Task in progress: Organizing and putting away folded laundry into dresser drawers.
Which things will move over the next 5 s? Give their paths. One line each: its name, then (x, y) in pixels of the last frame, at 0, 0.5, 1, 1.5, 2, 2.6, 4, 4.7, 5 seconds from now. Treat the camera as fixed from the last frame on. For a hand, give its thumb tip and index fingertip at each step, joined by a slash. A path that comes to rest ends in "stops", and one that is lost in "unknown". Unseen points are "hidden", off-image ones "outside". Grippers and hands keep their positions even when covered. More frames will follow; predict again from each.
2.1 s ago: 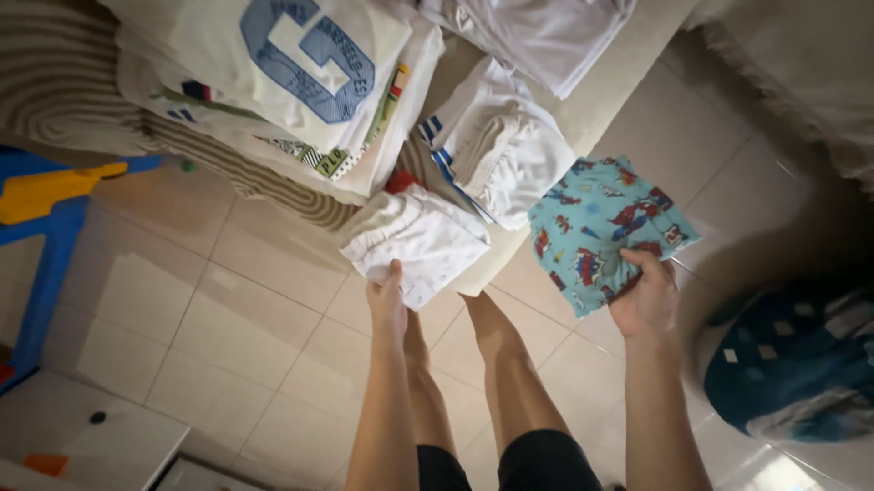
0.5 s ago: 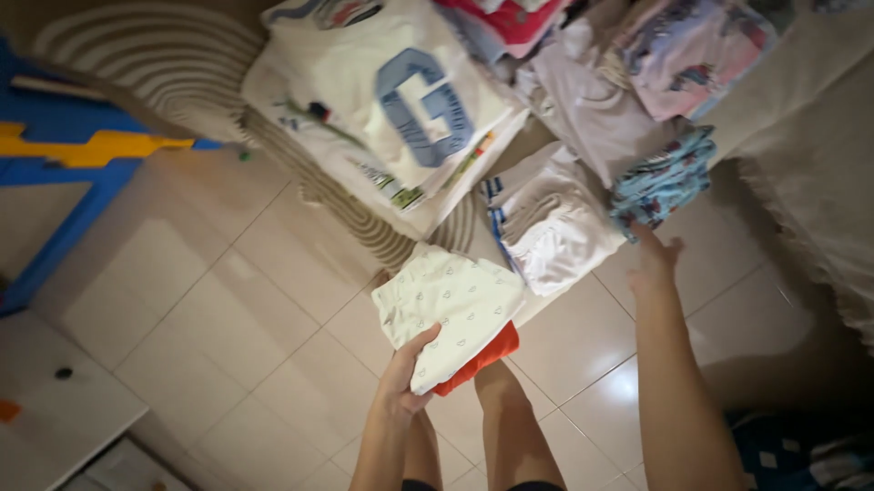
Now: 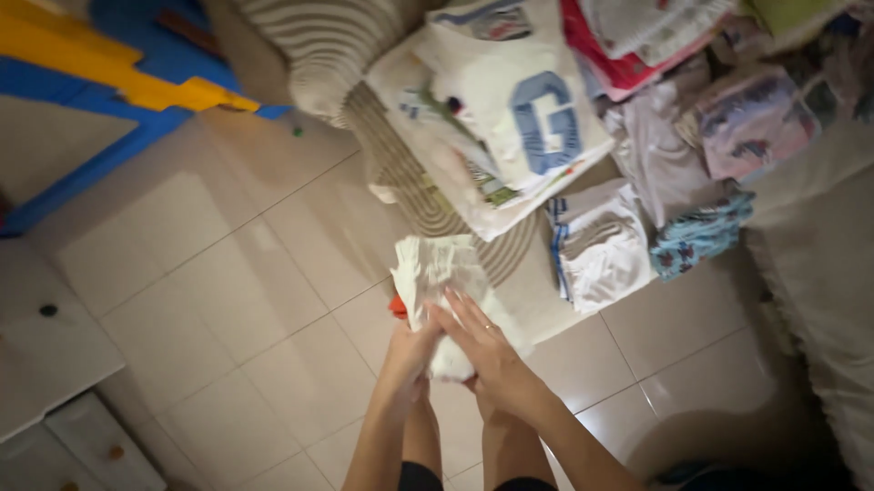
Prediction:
stack of folded white and orange shorts: (448, 300) (307, 267) (118, 303) outside outside outside outside outside outside
left hand: (436, 308)/(445, 305) (340, 335)/(278, 249) (113, 334)/(140, 306) outside outside outside outside outside outside
right hand: (470, 372)/(431, 306) (335, 294)/(342, 270) (134, 324)/(143, 310) outside outside outside outside outside outside

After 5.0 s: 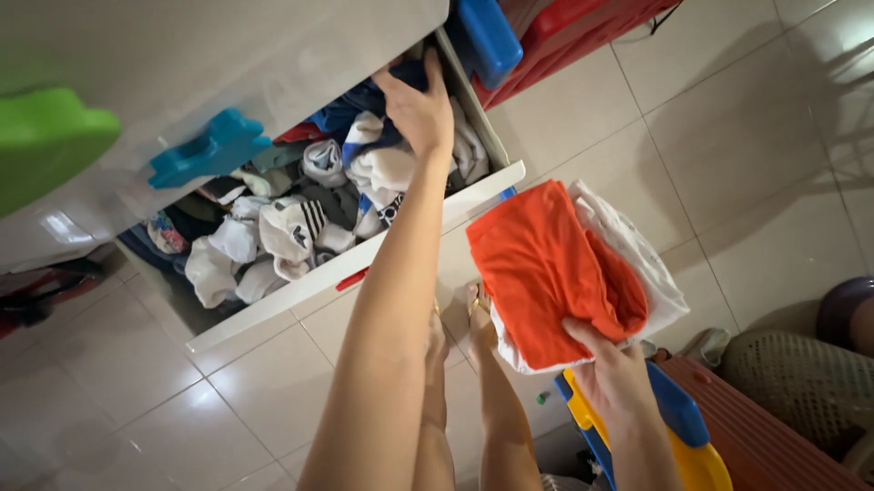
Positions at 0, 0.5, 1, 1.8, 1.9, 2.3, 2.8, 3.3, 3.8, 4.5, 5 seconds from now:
stack of folded white and orange shorts: (568, 273) (593, 254) (584, 243) (545, 240) (542, 228) (546, 228) (237, 309) (228, 283) (224, 279) (233, 279) (227, 315)
white drawer with red handle: (325, 202) (325, 202) (325, 202) (338, 205) (325, 199) (313, 219) stops
left hand: (437, 47)/(388, 36) (409, 129)/(398, 138) (388, 271)/(357, 241) (404, 273)/(382, 256) (398, 271)/(376, 252) (296, 217)/(293, 205) (227, 330)/(209, 312) (214, 307)/(187, 296) (218, 308)/(195, 294) (226, 303)/(208, 285) (206, 345)/(198, 327)
right hand: (574, 317)/(584, 284) (588, 310)/(600, 266) (578, 306)/(602, 245) (542, 287)/(572, 231) (544, 279)/(575, 233) (537, 310)/(558, 261) (289, 331)/(251, 273) (262, 169)/(285, 115) (329, 176)/(346, 170) (343, 152)/(359, 153) (281, 198)/(260, 177)

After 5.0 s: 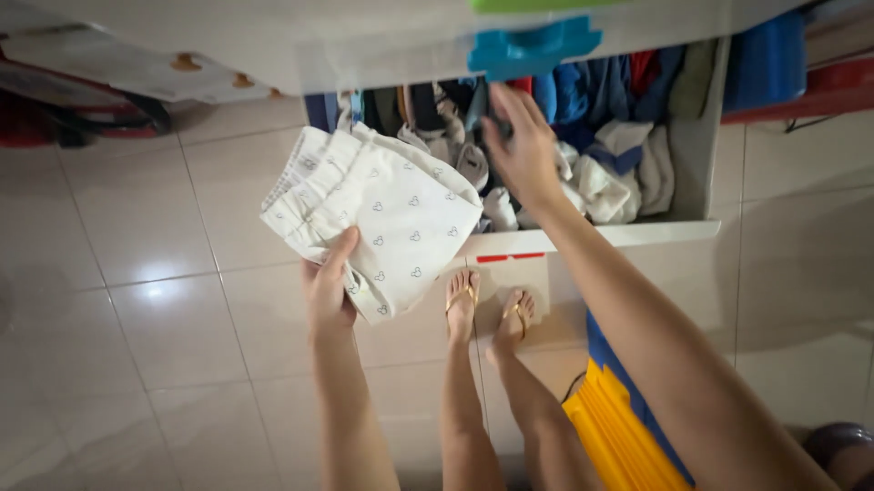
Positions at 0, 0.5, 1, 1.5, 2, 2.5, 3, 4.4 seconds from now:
stack of folded white and orange shorts: (376, 215) (372, 226) (356, 260) (497, 227) (606, 195) (602, 185) (700, 238) (678, 214)
left hand: (354, 235)/(336, 215) (349, 243)/(341, 218) (334, 279)/(317, 257) (392, 220)/(368, 191) (369, 102)/(340, 100) (377, 114)/(339, 122) (682, 105)/(709, 75) (603, 113)/(611, 86)
right hand: (490, 125)/(492, 95) (468, 90)/(484, 70) (480, 130)/(485, 101) (507, 234)/(506, 220) (615, 205)/(637, 165) (622, 201)/(634, 171) (723, 247)/(750, 231) (704, 220)/(757, 202)

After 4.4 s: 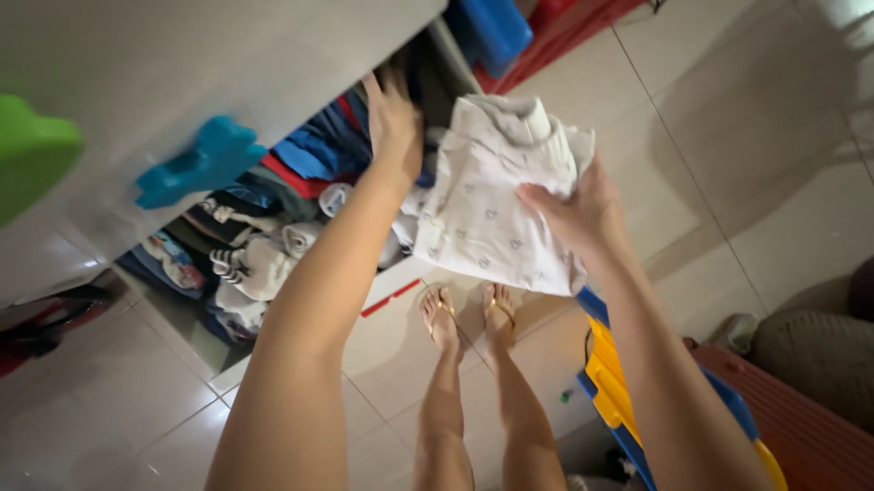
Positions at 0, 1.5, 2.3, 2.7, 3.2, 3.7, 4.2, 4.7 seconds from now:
stack of folded white and orange shorts: (505, 191) (416, 79) (445, 98) (418, 68) (410, 72) (416, 63) stops
white drawer with red handle: (314, 225) (314, 225) (314, 225) (314, 225) (314, 225) (314, 225) (331, 216) (306, 200)
left hand: (404, 124)/(401, 94) (430, 99)/(430, 63) (420, 132)/(410, 95) (403, 143)/(403, 124) (359, 188)/(360, 154) (339, 200)/(321, 161) (366, 301)/(317, 258) (347, 275)/(256, 245)
right hand: (521, 191)/(566, 146) (398, 109)/(426, 54) (402, 31)/(410, 23) (407, 105)/(421, 44) (406, 109)/(400, 48) (376, 124)/(354, 77) (433, 258)/(386, 219) (399, 247)/(367, 193)

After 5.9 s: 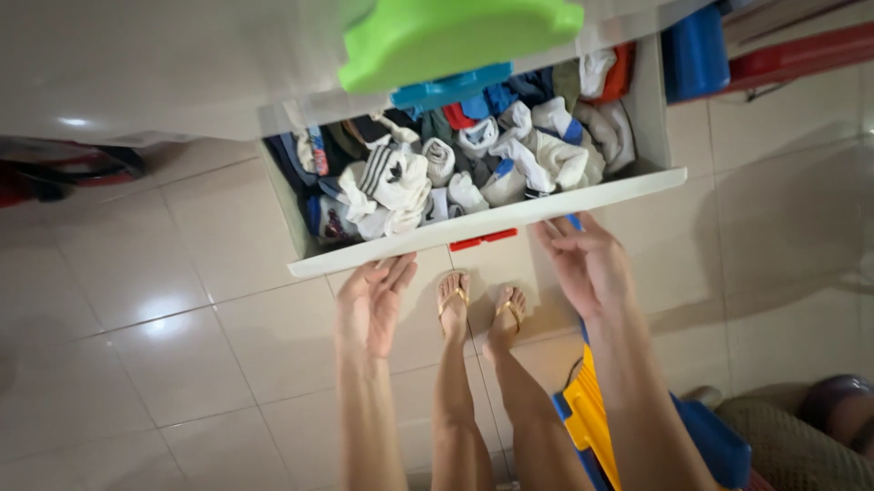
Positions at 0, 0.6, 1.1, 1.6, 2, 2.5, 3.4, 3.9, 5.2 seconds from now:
white drawer with red handle: (471, 161) (483, 135) (463, 131) (463, 131) hidden hidden hidden hidden hidden
white drawer with green handle: (457, 38) (457, 38) (457, 38) (458, 33) (519, 132) (589, 227) (593, 206) (593, 206) (685, 231)
left hand: (379, 271)/(391, 247) (368, 213)/(376, 184) (362, 154)/(372, 145) (445, 144)/(350, 69) (474, 360)/(400, 342) (533, 456)/(452, 453) unknown
right hand: (561, 241)/(559, 198) (553, 186)/(559, 128) (545, 113)/(562, 78) (504, 132)/(573, 19) (559, 330)/(614, 289) (625, 432)/(669, 409) unknown

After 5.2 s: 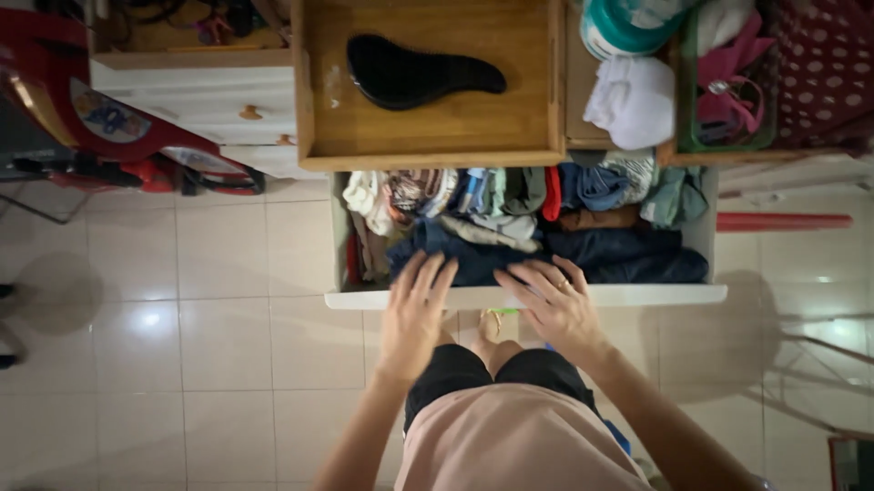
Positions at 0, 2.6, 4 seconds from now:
white drawer with green handle: (526, 243) (505, 198) (513, 183)
left hand: (439, 303)/(452, 260) (479, 223)/(493, 200) (500, 179)/(489, 199)

